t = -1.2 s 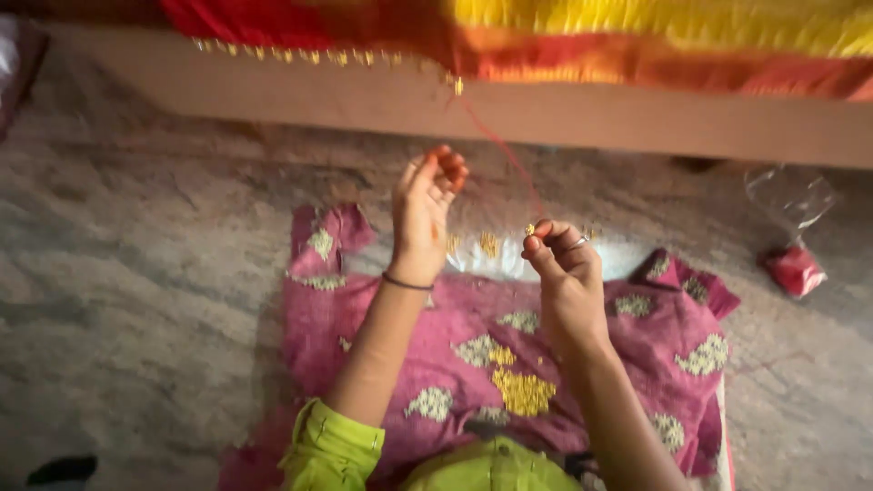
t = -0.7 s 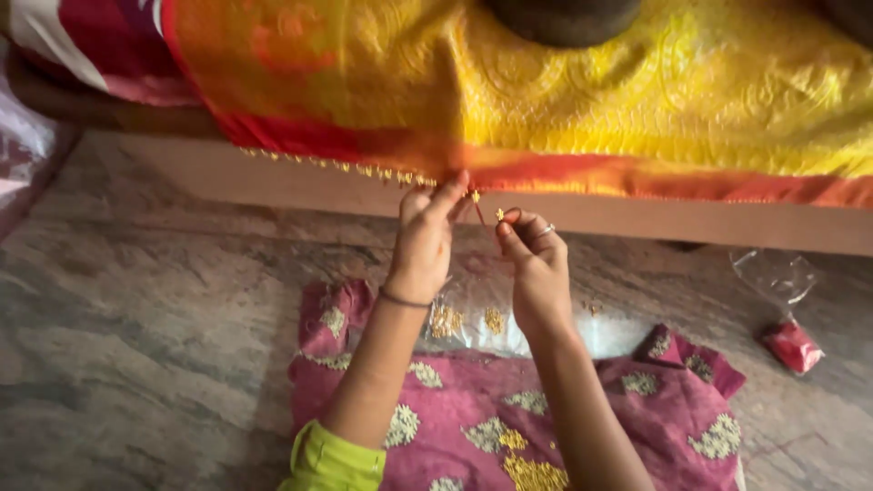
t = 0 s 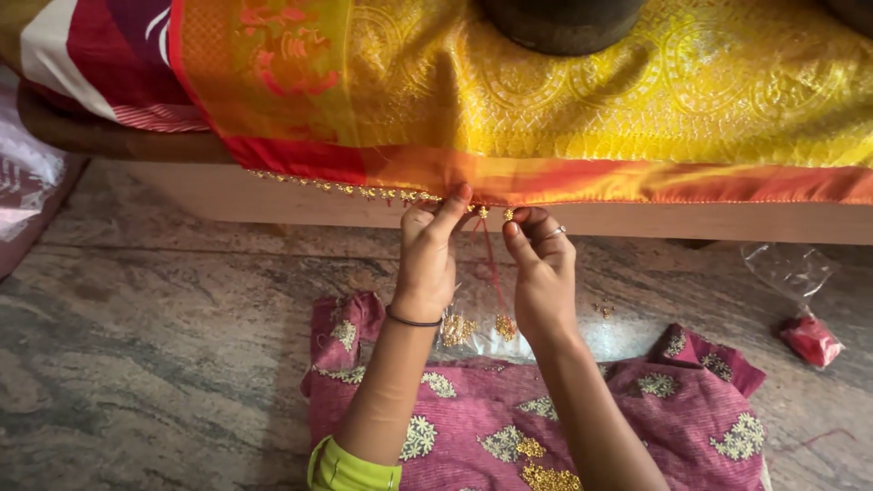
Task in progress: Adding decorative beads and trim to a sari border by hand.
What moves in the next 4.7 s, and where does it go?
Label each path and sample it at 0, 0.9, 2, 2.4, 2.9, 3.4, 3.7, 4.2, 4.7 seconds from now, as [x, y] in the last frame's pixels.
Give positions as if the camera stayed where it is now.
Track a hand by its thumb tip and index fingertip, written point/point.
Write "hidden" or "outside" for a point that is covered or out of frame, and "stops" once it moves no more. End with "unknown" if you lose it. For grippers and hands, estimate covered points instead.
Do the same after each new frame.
needle with red thread: [492, 252] [487, 239] [481, 228] [479, 227] [493, 217] [473, 232] [483, 241] [489, 262] [501, 260]
left hand: [463, 191]/[468, 183] [449, 184]/[466, 177] [438, 178]/[455, 178] [439, 178]/[458, 180] [440, 181]/[459, 179] [439, 180]/[462, 181] [478, 190]/[486, 186] [490, 201]/[480, 177] [491, 200]/[483, 179]
right hand: [510, 224]/[512, 220] [508, 222]/[510, 212] [500, 218]/[502, 208] [501, 218]/[503, 207] [526, 215]/[529, 203] [510, 210]/[507, 204] [508, 214]/[504, 207] [502, 215]/[500, 209] [505, 206]/[504, 205]

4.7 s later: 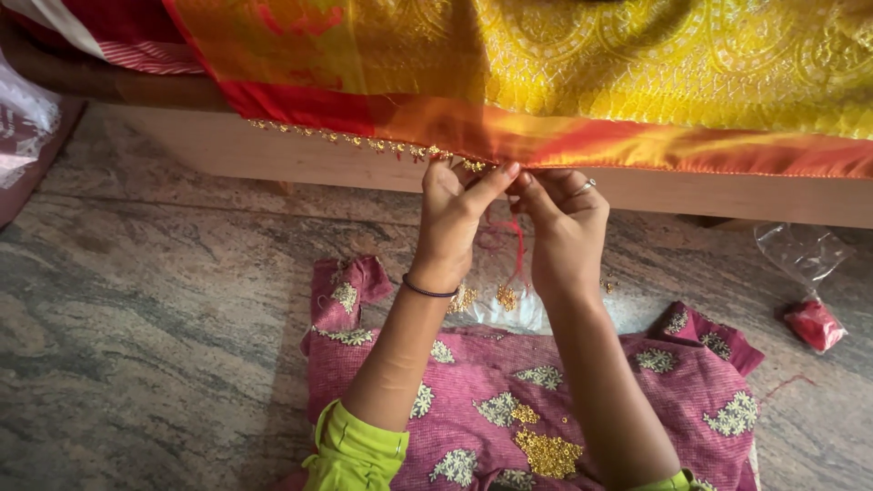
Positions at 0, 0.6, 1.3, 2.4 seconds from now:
needle with red thread: [518, 235] [510, 223] [522, 231] [497, 226]
left hand: [512, 169]/[506, 147] [472, 145]/[492, 146] [512, 165]/[504, 151] [481, 145]/[490, 144]
right hand: [526, 178]/[525, 177] [569, 153]/[564, 145] [524, 187]/[523, 175] [529, 185]/[526, 176]

